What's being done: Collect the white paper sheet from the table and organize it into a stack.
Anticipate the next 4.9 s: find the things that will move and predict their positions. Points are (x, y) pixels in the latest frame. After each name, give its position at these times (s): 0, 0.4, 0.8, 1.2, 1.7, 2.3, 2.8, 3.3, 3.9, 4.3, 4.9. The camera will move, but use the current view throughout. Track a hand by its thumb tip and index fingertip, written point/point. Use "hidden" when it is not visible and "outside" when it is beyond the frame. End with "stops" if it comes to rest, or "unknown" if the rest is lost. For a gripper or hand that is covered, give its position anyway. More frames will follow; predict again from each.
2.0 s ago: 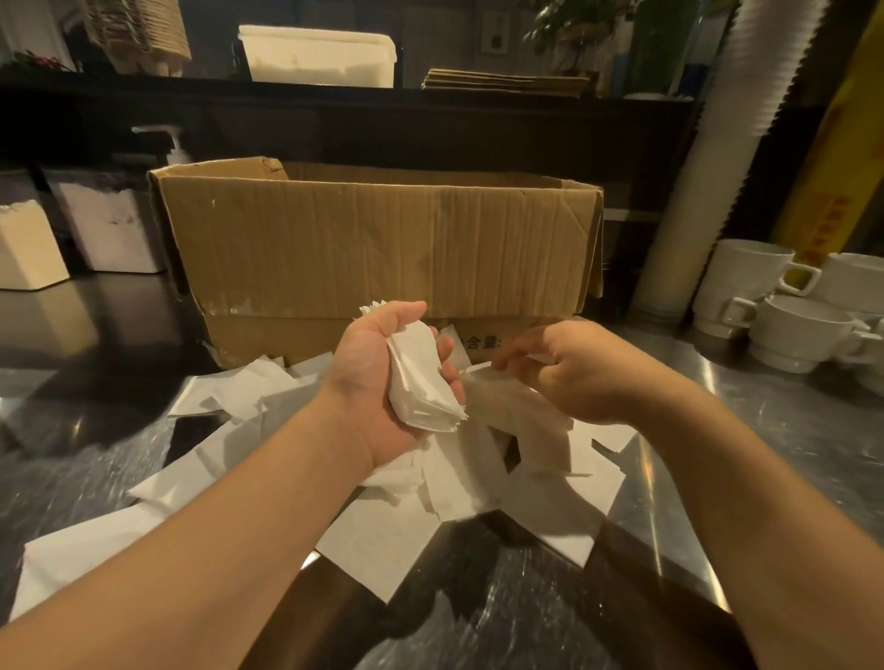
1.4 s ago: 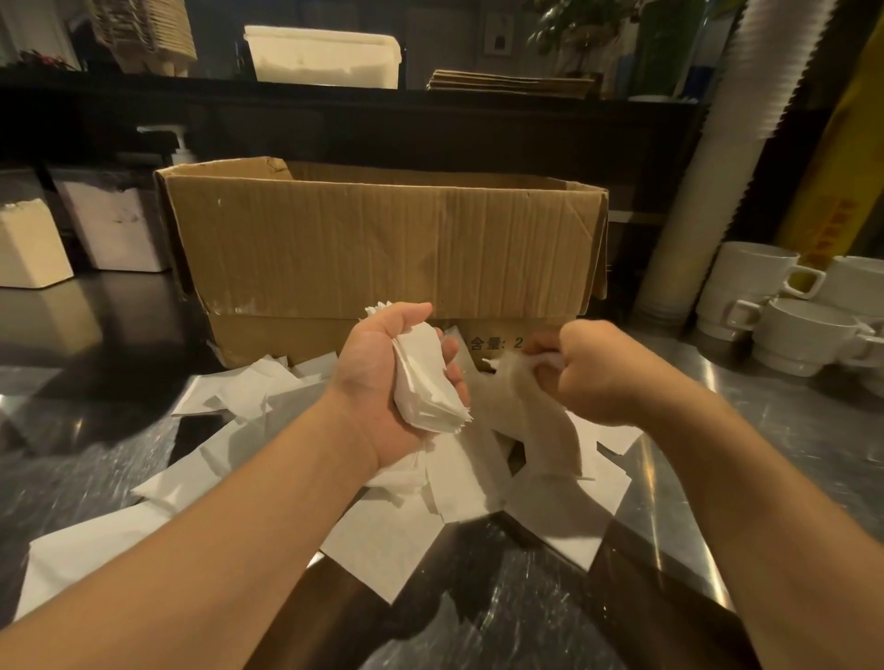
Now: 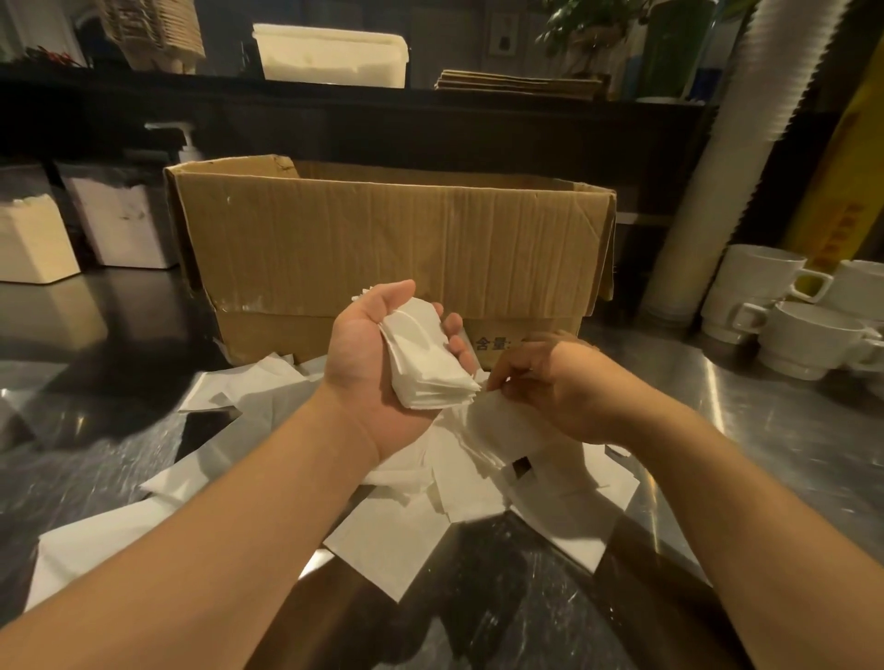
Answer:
stack of white paper sheets: (424, 356) (427, 360) (427, 361) (431, 360) (455, 369) (449, 369) (444, 369) (442, 369) (443, 383) (449, 382) (437, 373)
small bunch of white paper sheets: (511, 426) (513, 428) (535, 406) (549, 336) (479, 367) hidden hidden hidden hidden hidden hidden
loose bunch of white paper sheets: hidden hidden hidden hidden hidden (553, 435) (550, 440) (555, 410) (530, 344) (508, 323) (488, 324)
left hand: (424, 291)/(450, 308) (425, 294)/(447, 313) (427, 299)/(447, 317) (444, 301)/(455, 309) (439, 278)/(508, 312) (459, 305)/(483, 329) (451, 308)/(479, 330) (446, 310)/(475, 328) (450, 321)/(494, 324) (452, 321)/(501, 317) (428, 313)/(485, 325)
right hand: (505, 387)/(483, 391) (499, 432)/(467, 399) (511, 378)/(502, 364) (540, 317)/(525, 305) (491, 344)/(479, 343) (532, 393)/(524, 368) (529, 426)/(520, 396) (528, 359)/(528, 346) (563, 292)/(527, 277) (548, 304)/(532, 300) (492, 361)/(479, 323)

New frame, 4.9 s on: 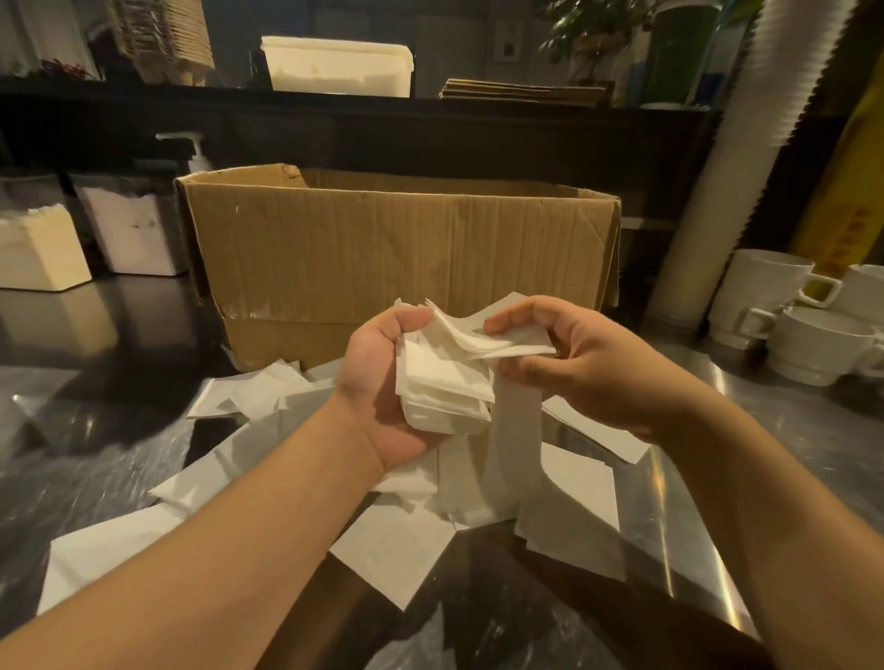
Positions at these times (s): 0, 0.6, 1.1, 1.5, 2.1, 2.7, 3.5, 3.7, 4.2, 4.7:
stack of white paper sheets: (442, 380) (434, 370) (438, 356) (452, 373) (462, 377) (456, 377) (453, 377) (453, 378) (468, 385) (457, 383)
loose bunch of white paper sheets: (493, 332) (552, 302) (493, 357) (526, 370) hidden hidden hidden hidden hidden hidden
white paper sheet: hidden hidden hidden hidden (566, 420) (560, 436) (576, 436) (576, 435) (559, 406) (470, 377)
left hand: (433, 320)/(490, 332) (444, 320)/(457, 323) (447, 281)/(509, 307) (470, 314)/(522, 324) (443, 279)/(495, 338) (459, 299)/(481, 332) (456, 305)/(477, 331) (455, 308)/(477, 333) (476, 302)/(529, 352) (456, 283)/(514, 344)
right hand: (497, 368)/(484, 330) (572, 270)/(572, 261) (498, 315)/(494, 320) (520, 308)/(512, 321) (525, 340)/(542, 347) (537, 347)/(548, 412) (535, 374)/(542, 368) (551, 408)/(554, 389) (516, 352)/(518, 361) (469, 373)/(481, 342)

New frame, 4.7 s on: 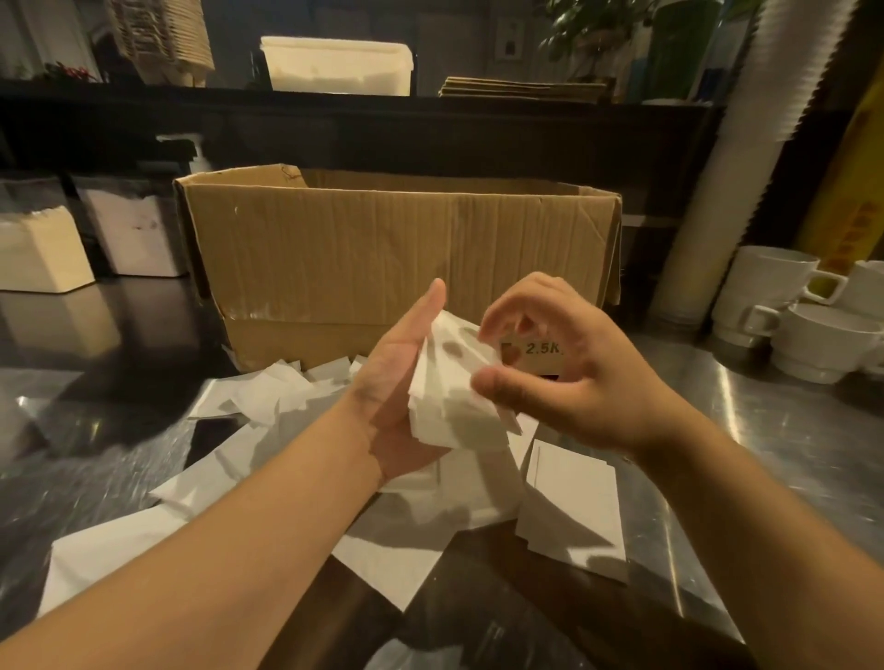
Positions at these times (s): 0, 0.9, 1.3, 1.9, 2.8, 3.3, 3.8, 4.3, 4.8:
stack of white paper sheets: (456, 383) (446, 377) (473, 446) (736, 427) (744, 492) (727, 474) (723, 470) stops
left hand: (455, 282)/(514, 342) (470, 299)/(504, 333) (534, 410)/(570, 400) (713, 476)/(695, 386) (756, 434)/(694, 373) (718, 504)/(681, 378) (724, 506)/(679, 377) (729, 502)/(676, 375) (711, 499)/(680, 380)
right hand: (467, 372)/(479, 341) (458, 368)/(453, 358) (498, 432)/(468, 384) (742, 462)/(756, 391) (773, 508)/(772, 401) (785, 483)/(813, 477) (771, 494)/(791, 450) (774, 507)/(791, 489) (770, 487)/(795, 428)

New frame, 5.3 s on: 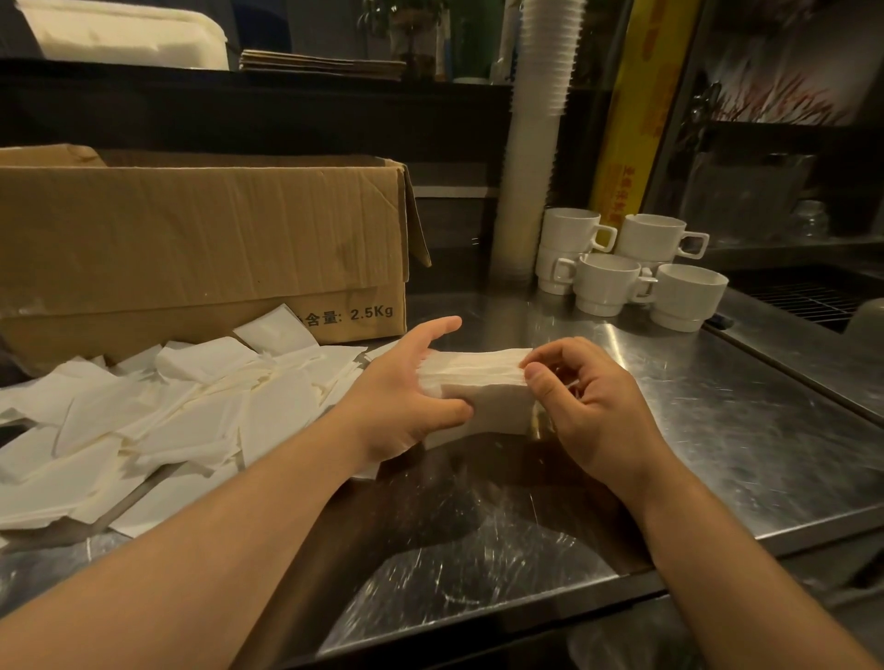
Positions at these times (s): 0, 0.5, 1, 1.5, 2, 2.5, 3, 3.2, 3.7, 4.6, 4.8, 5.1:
stack of white paper sheets: (481, 388) (482, 388) (484, 392) (486, 398) (503, 351) (494, 392) (495, 397) (496, 398) (487, 394) (481, 394) stops
left hand: (469, 412)/(461, 321) (478, 418)/(464, 325) (482, 414)/(467, 326) (487, 429)/(463, 330) (493, 388)/(479, 350) (493, 420)/(481, 338) (490, 422)/(472, 323) (475, 426)/(473, 334) (475, 421)/(456, 318) (487, 425)/(465, 336) (489, 424)/(465, 327) (479, 425)/(474, 348)
right hand: (526, 365)/(524, 366) (540, 363)/(532, 355) (528, 381)/(521, 372) (506, 412)/(511, 363) (517, 390)/(527, 327) (506, 392)/(510, 345) (491, 418)/(508, 333) (493, 419)/(525, 315) (510, 417)/(524, 325) (508, 417)/(512, 351) (486, 434)/(524, 330) (509, 414)/(518, 352)

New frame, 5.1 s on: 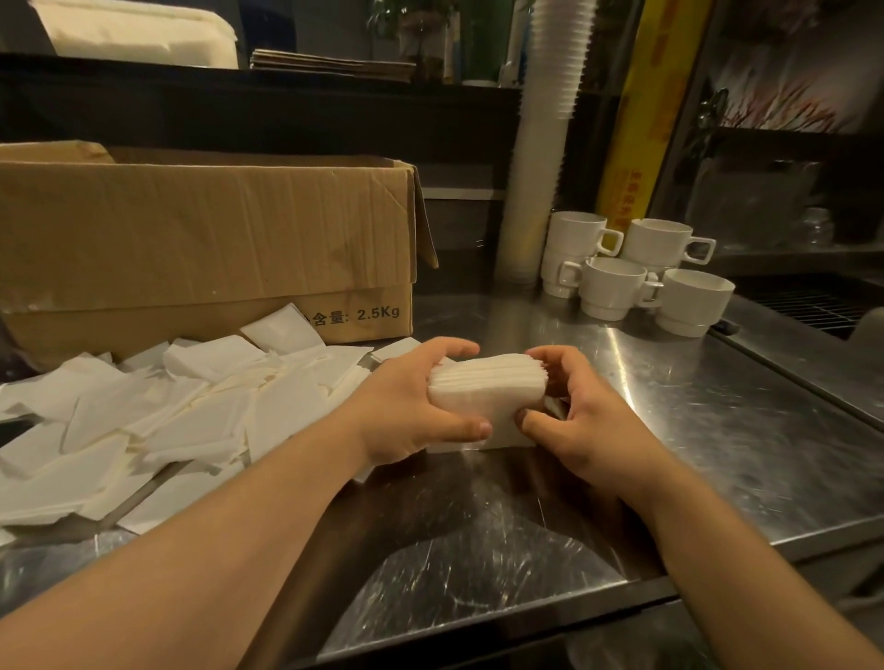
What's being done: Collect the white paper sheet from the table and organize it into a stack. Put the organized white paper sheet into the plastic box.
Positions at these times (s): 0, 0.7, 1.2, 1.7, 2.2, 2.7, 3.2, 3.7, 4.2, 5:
stack of white paper sheets: (488, 397) (497, 399) (498, 397) (502, 404) (499, 396) (410, 226) (284, 8) outside outside outside
left hand: (487, 427)/(483, 350) (487, 431)/(485, 365) (491, 429)/(489, 367) (482, 428)/(487, 381) (486, 415)/(486, 377) (410, 254)/(414, 256) (281, 43)/(290, 81) outside outside outside
right hand: (517, 416)/(526, 354) (522, 419)/(513, 376) (509, 417)/(515, 366) (505, 430)/(508, 384) (505, 413)/(506, 378) (437, 223)/(445, 218) (313, 5)/(335, 45) outside outside outside

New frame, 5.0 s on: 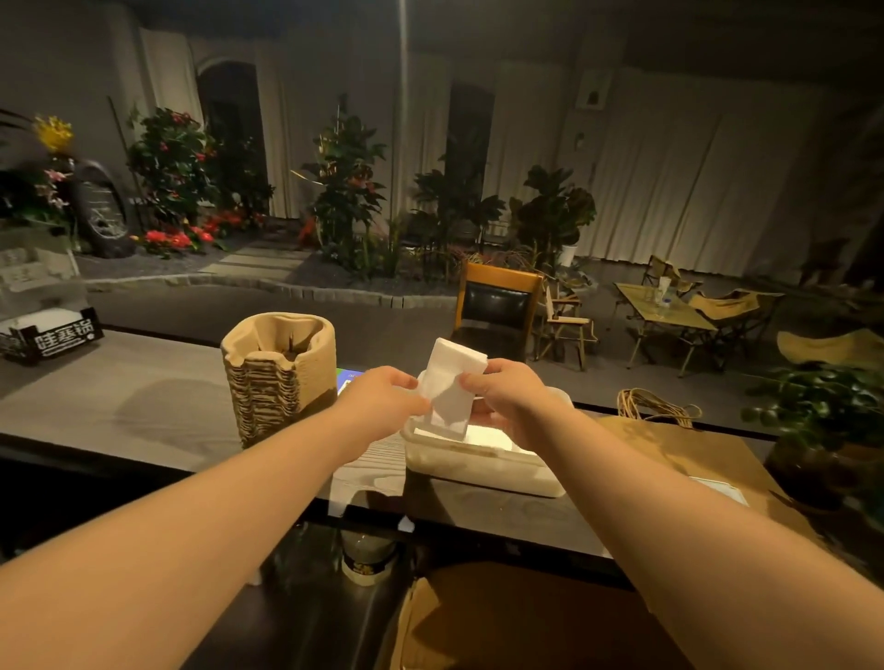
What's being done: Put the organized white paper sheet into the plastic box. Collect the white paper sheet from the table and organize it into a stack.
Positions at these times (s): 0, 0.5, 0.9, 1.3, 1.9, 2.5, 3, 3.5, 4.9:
stack of white paper sheets: (449, 387) (440, 410) (446, 414) (452, 418) (452, 418) hidden hidden hidden hidden
left hand: (431, 401)/(419, 378) (434, 415)/(426, 381) (436, 413)/(439, 413) (448, 391)/(449, 388) (594, 554)/(591, 560) outside outside outside outside
right hand: (456, 381)/(461, 370) (451, 411)/(459, 422) (465, 408)/(463, 413) (479, 376)/(480, 372) (643, 550)/(623, 560) outside outside outside outside

